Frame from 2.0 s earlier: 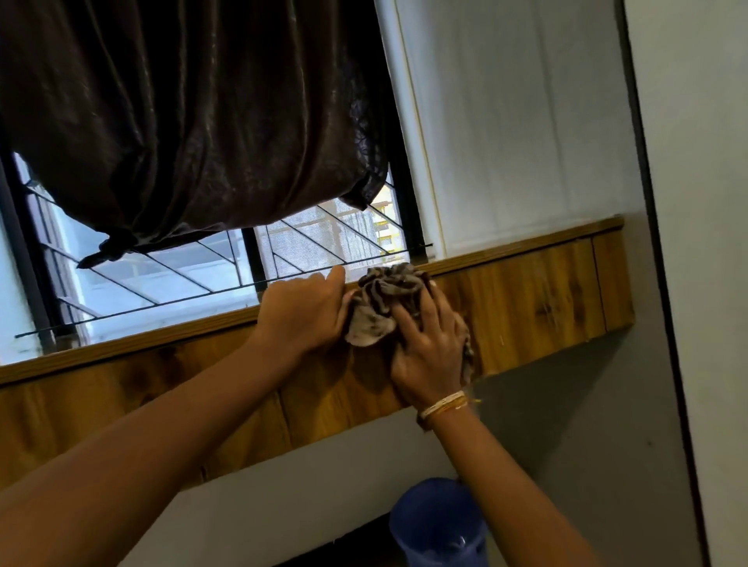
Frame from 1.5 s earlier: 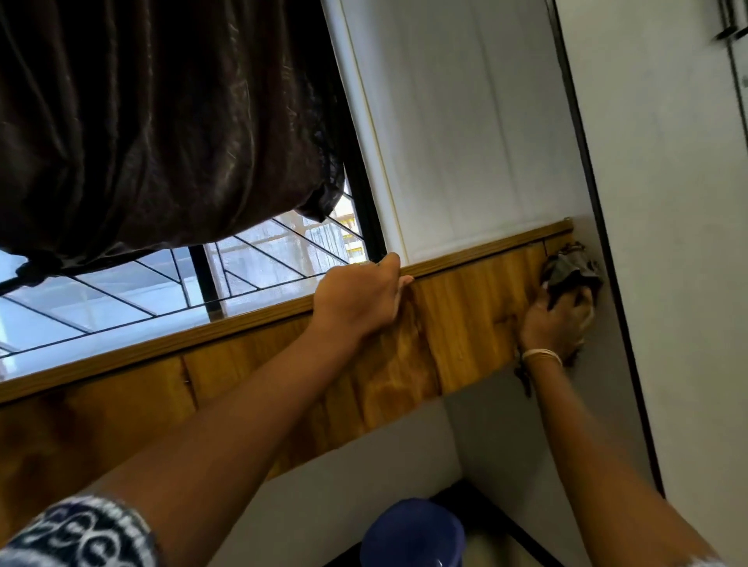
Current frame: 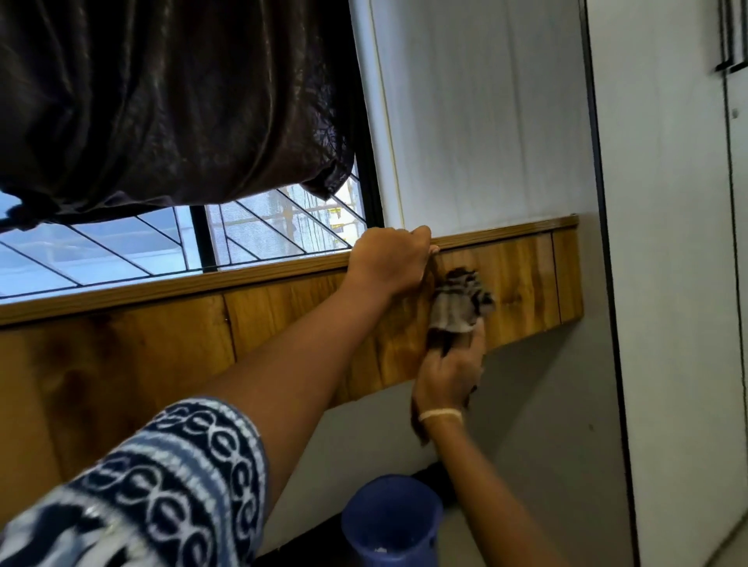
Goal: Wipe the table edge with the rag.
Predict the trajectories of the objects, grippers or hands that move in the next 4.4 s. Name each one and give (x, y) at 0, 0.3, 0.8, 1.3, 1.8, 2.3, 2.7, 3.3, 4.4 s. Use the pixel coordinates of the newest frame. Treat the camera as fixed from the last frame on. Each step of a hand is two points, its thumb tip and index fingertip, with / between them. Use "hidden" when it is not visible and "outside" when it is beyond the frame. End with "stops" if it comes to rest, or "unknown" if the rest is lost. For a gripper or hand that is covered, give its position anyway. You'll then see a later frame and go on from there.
dark checked rag: (457, 310) (525, 295) (287, 282) (17, 319) outside outside outside outside outside
left hand: (433, 241)/(410, 235) (354, 292)/(362, 250) (57, 411)/(51, 327) outside outside outside outside unknown
right hand: (443, 331)/(460, 312) (512, 313)/(531, 302) (262, 319)/(288, 281) (5, 384)/(11, 325) outside outside outside outside outside

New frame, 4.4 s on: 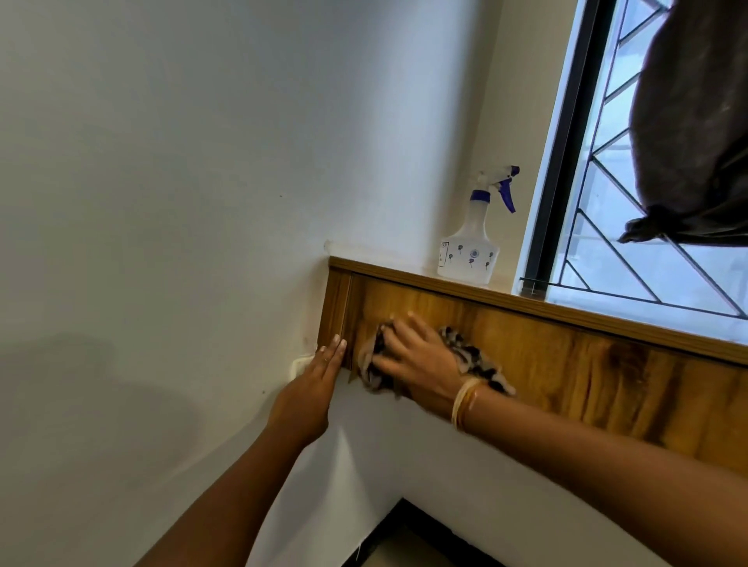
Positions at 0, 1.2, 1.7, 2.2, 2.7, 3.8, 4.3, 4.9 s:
dark checked rag: (403, 357) (389, 321) (391, 359) (564, 370) outside hidden hidden hidden
left hand: (324, 405)/(340, 341) (319, 414)/(316, 351) (331, 409)/(325, 349) (498, 414)/(490, 337) outside unknown
right hand: (413, 390)/(392, 359) (346, 319)/(347, 311) (367, 367)/(363, 357) (539, 359)/(523, 335) outside unknown

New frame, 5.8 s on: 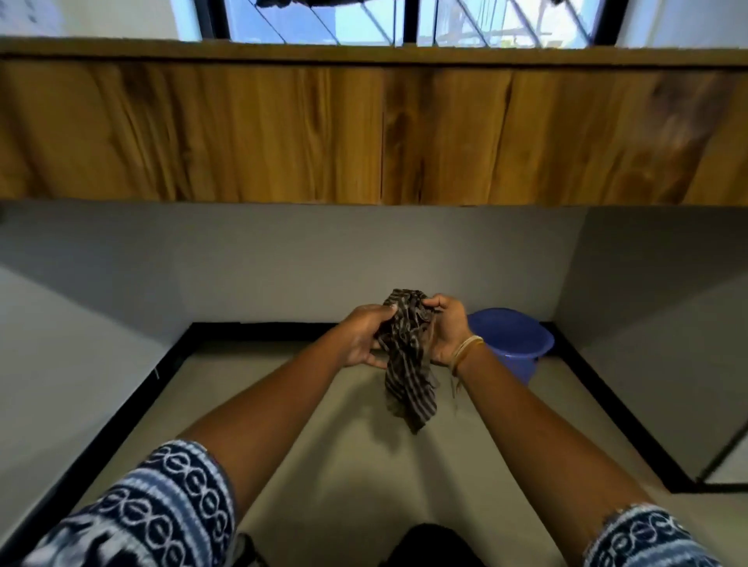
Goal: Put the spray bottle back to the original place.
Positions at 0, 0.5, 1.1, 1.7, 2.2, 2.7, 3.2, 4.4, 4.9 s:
dark checked rag: (408, 345) (353, 350) (322, 349) (142, 49) outside (87, 28) stops
white spray bottle with blue trigger: (28, 16) (28, 16) (28, 16) (28, 16) (28, 16) (28, 16) outside outside outside
left hand: (397, 308)/(401, 319) (330, 330)/(364, 352) (314, 311)/(318, 322) outside/(113, 20) outside outside/(1, 21) outside outside outside
right hand: (424, 307)/(395, 310) (361, 324)/(344, 326) (323, 316)/(302, 334) outside/(133, 28) outside outside/(102, 2) outside outside outside

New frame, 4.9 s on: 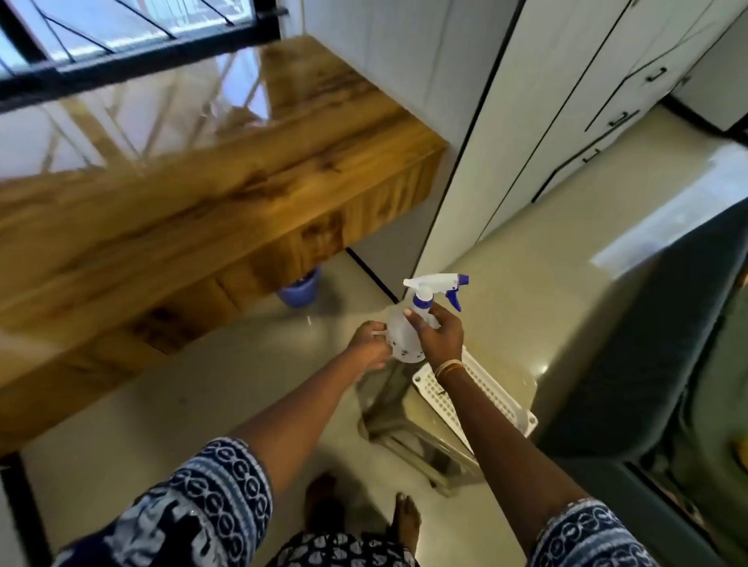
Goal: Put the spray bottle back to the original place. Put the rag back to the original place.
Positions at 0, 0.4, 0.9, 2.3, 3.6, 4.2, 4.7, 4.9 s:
dark checked rag: outside outside outside outside outside (122, 540) (436, 495) (493, 466)
white spray bottle with blue trigger: (413, 323) (451, 359) (461, 365) (459, 379) stops
left hand: (399, 351)/(393, 335) (446, 399)/(434, 372) (451, 415)/(445, 383) (1, 526)/(20, 502) outside (104, 540)/(114, 530) (434, 494)/(412, 493) (492, 462)/(476, 465)
right hand: (411, 316)/(418, 313) (451, 362)/(452, 354) (462, 365)/(466, 355) (54, 453)/(24, 465) outside (89, 560)/(130, 517) (454, 501)/(445, 477) (507, 471)/(507, 448)

